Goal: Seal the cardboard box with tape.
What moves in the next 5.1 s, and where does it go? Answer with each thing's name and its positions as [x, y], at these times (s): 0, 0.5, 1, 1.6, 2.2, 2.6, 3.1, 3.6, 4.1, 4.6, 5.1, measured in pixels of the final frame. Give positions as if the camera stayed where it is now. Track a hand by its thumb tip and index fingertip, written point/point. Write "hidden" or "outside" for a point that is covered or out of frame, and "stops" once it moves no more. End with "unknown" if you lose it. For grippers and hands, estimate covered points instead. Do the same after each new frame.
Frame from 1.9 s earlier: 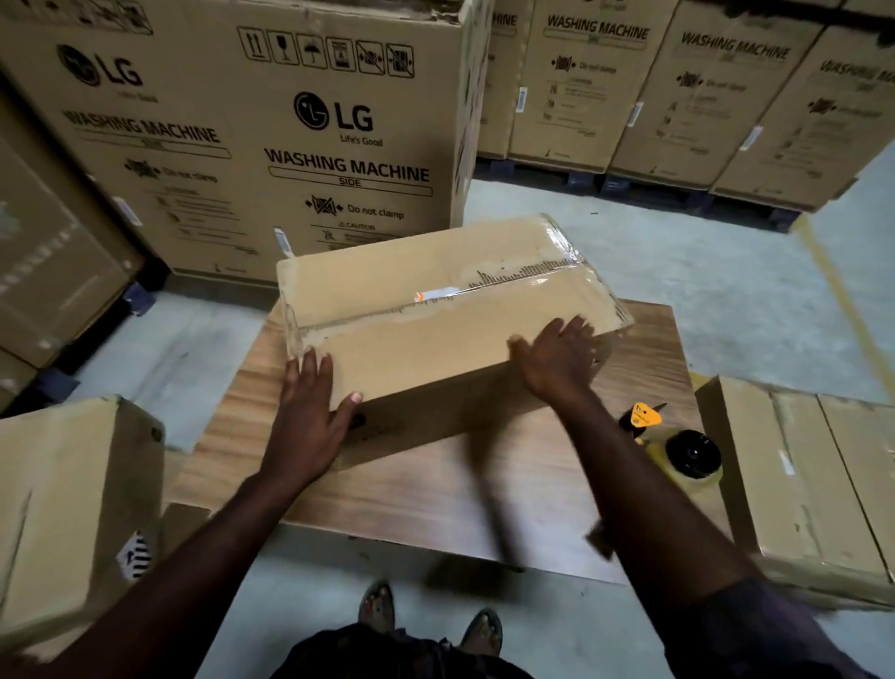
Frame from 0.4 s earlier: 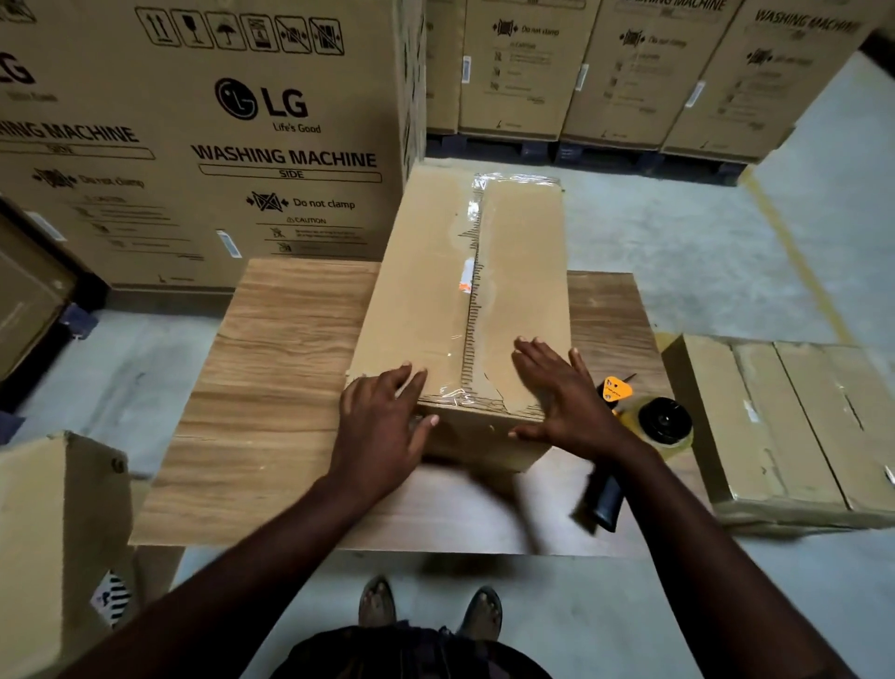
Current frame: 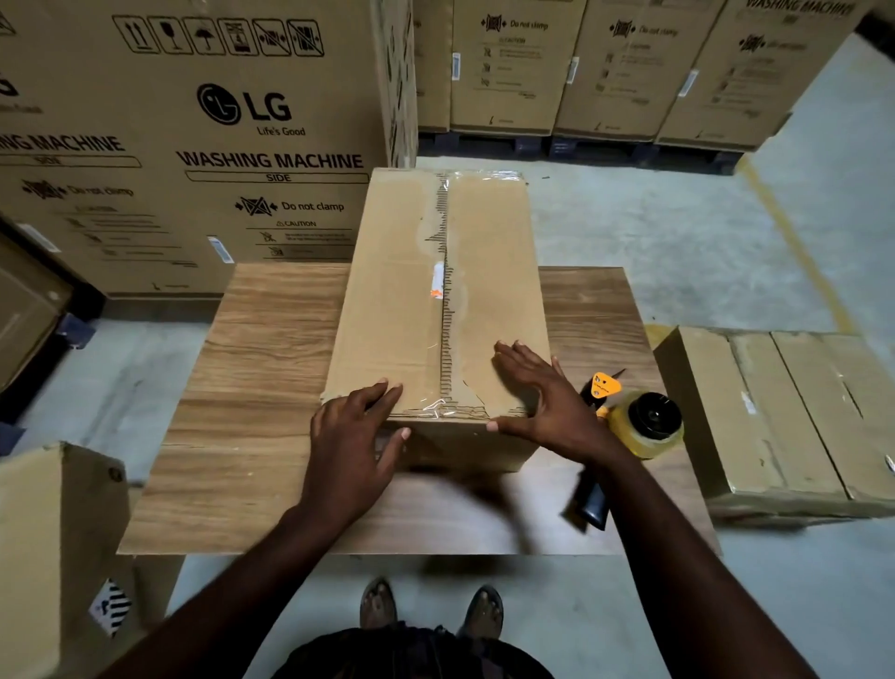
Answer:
orange and black tape dispenser: [626, 423] [624, 425] [634, 415] [639, 248] [448, 359] [401, 372] [389, 370] [399, 373] [396, 376] [490, 382] [501, 386]
left hand: [403, 431]/[398, 388] [409, 425]/[398, 388] [391, 400]/[397, 388] [494, 282]/[525, 309] [365, 400]/[386, 408] [309, 422]/[319, 424] [302, 397]/[298, 399] [325, 419]/[330, 427] [322, 391]/[317, 387] [332, 397]/[326, 393] [405, 426]/[420, 414]
right hand: [484, 425]/[493, 352] [589, 448]/[625, 480] [590, 425]/[599, 435] [561, 330]/[574, 342] [459, 414]/[480, 419] [450, 415]/[470, 424] [439, 407]/[465, 392] [449, 405]/[467, 380] [448, 412]/[460, 399] [529, 415]/[544, 428] [542, 417]/[556, 418]

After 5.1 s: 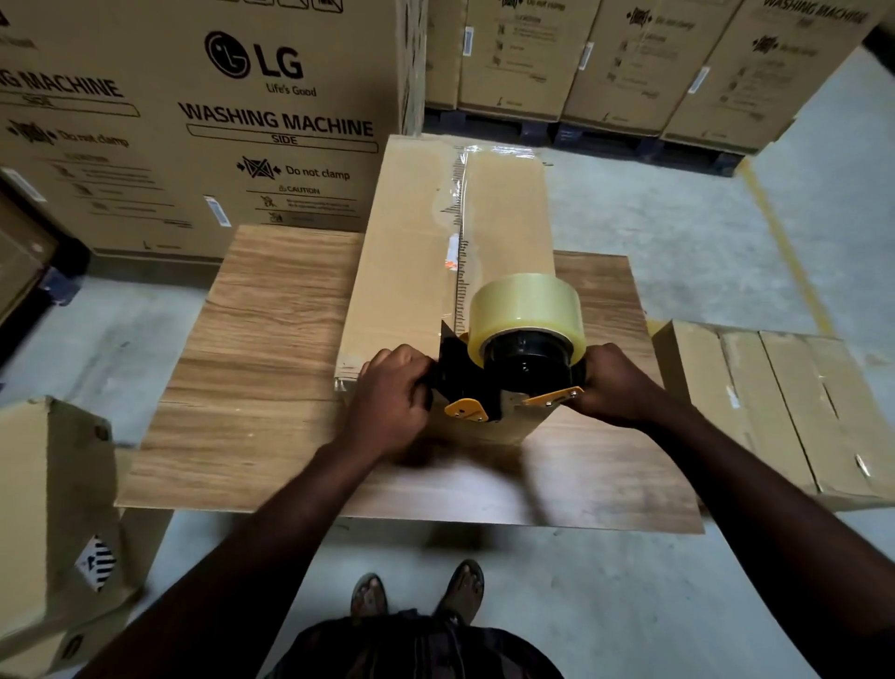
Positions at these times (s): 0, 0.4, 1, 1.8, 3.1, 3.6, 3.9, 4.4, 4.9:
orange and black tape dispenser: [515, 357] [608, 368] [600, 371] [620, 383] [625, 416] stops
left hand: [418, 391]/[433, 380] [435, 385]/[442, 381] [507, 393]/[508, 378] [515, 392]/[508, 376] [518, 392]/[507, 376] [514, 391]/[504, 376] [513, 393]/[503, 376] [506, 404]/[502, 378] [510, 402]/[506, 377]
right hand: [554, 388]/[565, 391] [630, 398]/[620, 387] [626, 406]/[628, 411] [646, 419]/[654, 426] [567, 390]/[547, 369] [540, 404]/[552, 373] [554, 392]/[550, 357] [538, 396]/[537, 377] [529, 392]/[529, 386]

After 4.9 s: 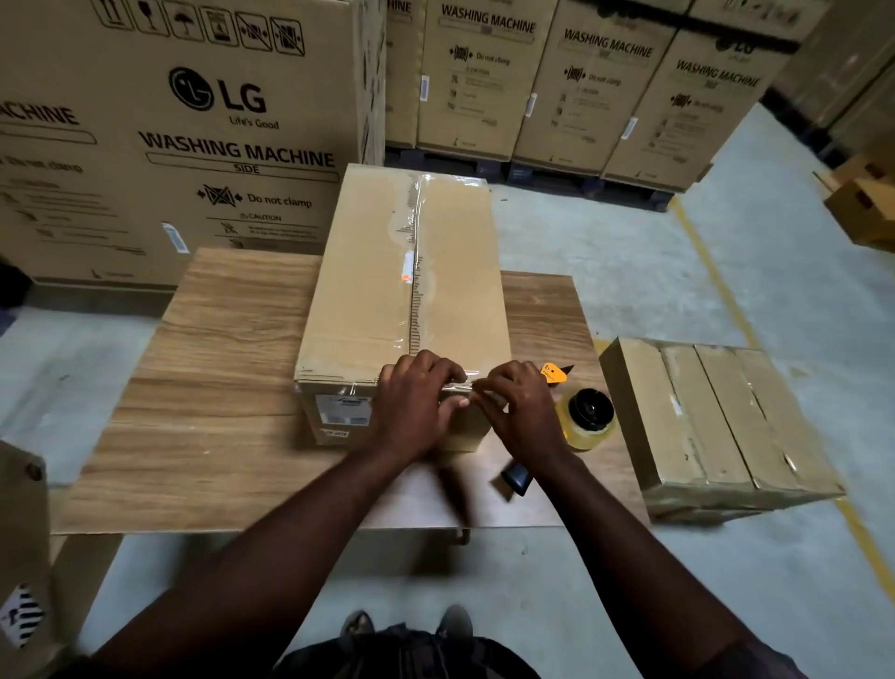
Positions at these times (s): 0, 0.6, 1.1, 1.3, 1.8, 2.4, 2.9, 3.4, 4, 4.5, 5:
taped cardboard box with white and orange sticker: [408, 297] [415, 295] [433, 298] stops
left hand: [463, 399]/[458, 376] [422, 407]/[420, 381] [458, 401]/[456, 384] [407, 404]/[429, 380] [395, 396]/[399, 381] [380, 396]/[380, 384] [359, 393]/[360, 379] [335, 410]/[338, 381] [346, 407]/[335, 402] [324, 415]/[278, 395] [365, 420]/[321, 388]
right hand: [481, 390]/[480, 385] [466, 405]/[464, 387] [474, 396]/[476, 382] [446, 392]/[467, 383] [432, 398]/[441, 382] [399, 395]/[408, 385] [395, 391]/[397, 386] [385, 400]/[376, 389] [338, 385]/[360, 381] stops

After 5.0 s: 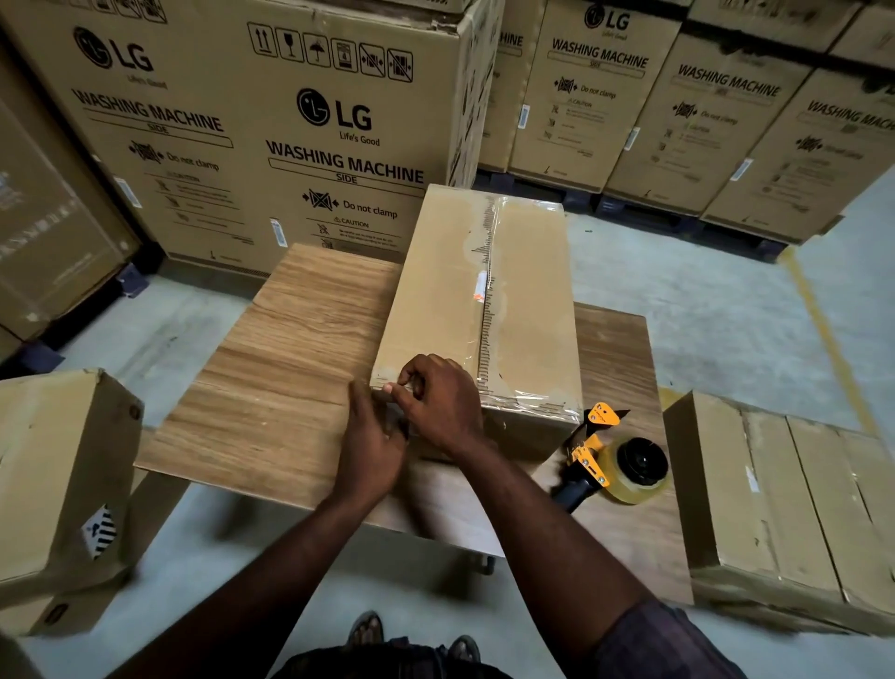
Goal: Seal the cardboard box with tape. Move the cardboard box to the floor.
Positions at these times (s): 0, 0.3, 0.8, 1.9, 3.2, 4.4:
taped cardboard box with white and orange sticker: [481, 319] [482, 319] [485, 323] [500, 329] [482, 318] [477, 338]
left hand: [403, 422]/[369, 384] [384, 415]/[351, 370] [399, 427]/[391, 366] [452, 430]/[449, 387] [471, 309]/[483, 281] [439, 294]/[410, 279]
right hand: [387, 385]/[403, 383] [391, 390]/[401, 384] [500, 414]/[489, 402] [563, 454]/[575, 409] [474, 290]/[487, 282] [528, 309]/[537, 309]

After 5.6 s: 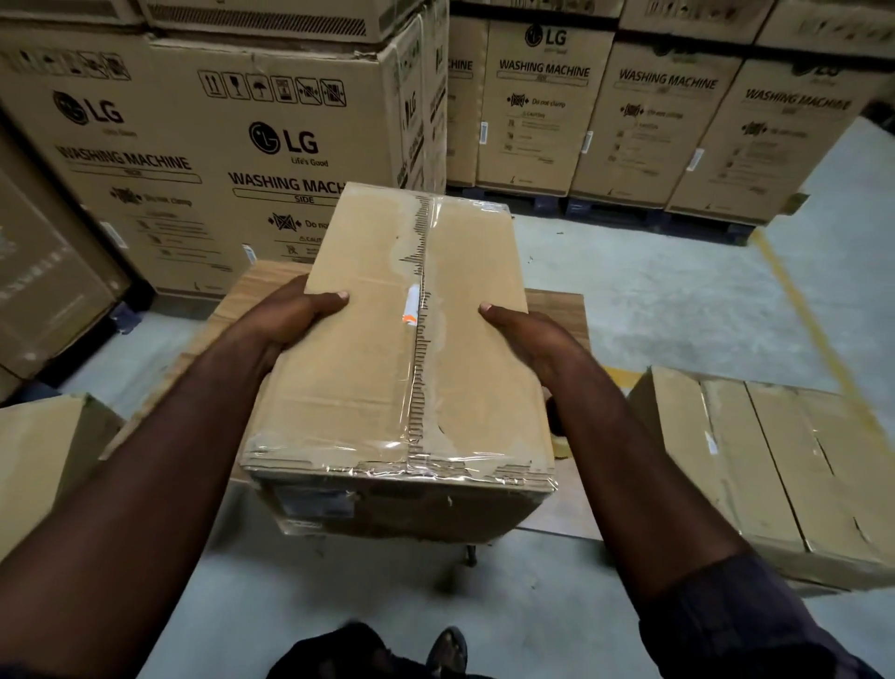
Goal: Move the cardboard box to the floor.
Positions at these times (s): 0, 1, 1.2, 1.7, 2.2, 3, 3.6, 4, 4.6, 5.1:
taped cardboard box with white and orange sticker: [413, 357] [591, 505] [678, 520] [798, 530] [732, 457] [711, 435] [703, 437] [706, 449] stops
left hand: [345, 299]/[354, 289] [605, 567]/[609, 531] [762, 577]/[746, 535] outside [801, 424]/[778, 402] [742, 389]/[723, 371] [727, 391]/[710, 379] [739, 396]/[715, 389] [743, 402]/[716, 394] [755, 401]/[724, 393]
right hand: [476, 309]/[477, 319] [803, 577]/[770, 555] outside outside outside [842, 396]/[826, 404] [817, 401]/[809, 407] [815, 418]/[809, 415] [813, 424]/[811, 423] [820, 425]/[818, 422]

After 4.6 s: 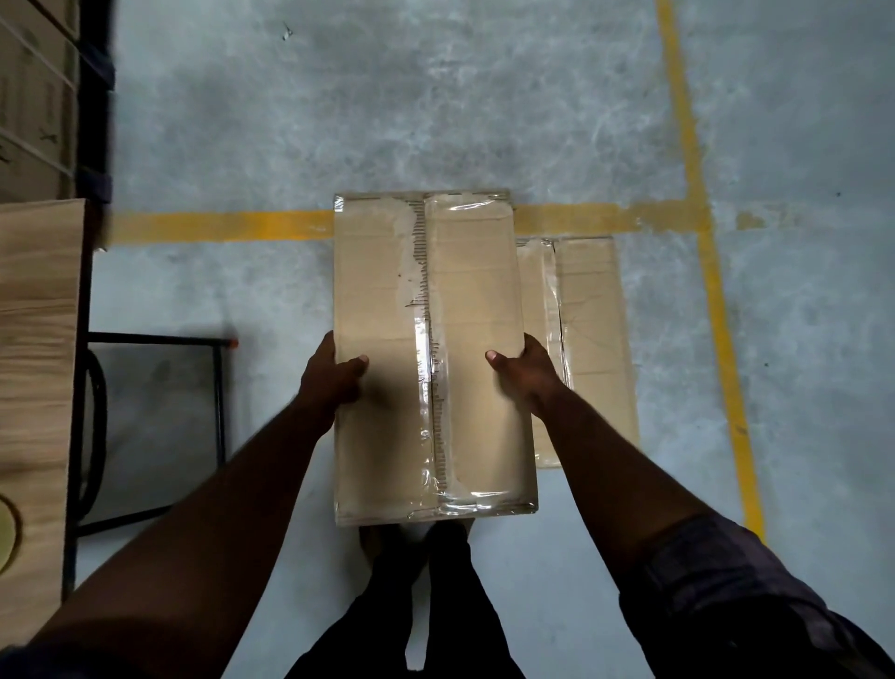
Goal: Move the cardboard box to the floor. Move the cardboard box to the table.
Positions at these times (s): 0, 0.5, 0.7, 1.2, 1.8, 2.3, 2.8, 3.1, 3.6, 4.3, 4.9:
taped cardboard box with white and orange sticker: [431, 357] [438, 350] [436, 349] [436, 344] [451, 321] [451, 321] [451, 321] [451, 321] [451, 321] hidden hidden
left hand: [369, 357]/[353, 337] [384, 354]/[365, 333] [377, 357]/[358, 339] [371, 368]/[359, 348] [302, 444]/[278, 399] [237, 608]/[224, 552] outside outside outside outside outside
right hand: [486, 354]/[499, 341] [496, 353]/[511, 337] [494, 353]/[512, 335] [493, 357]/[520, 352] [503, 447]/[534, 446] [414, 556]/[437, 537] outside outside outside outside outside

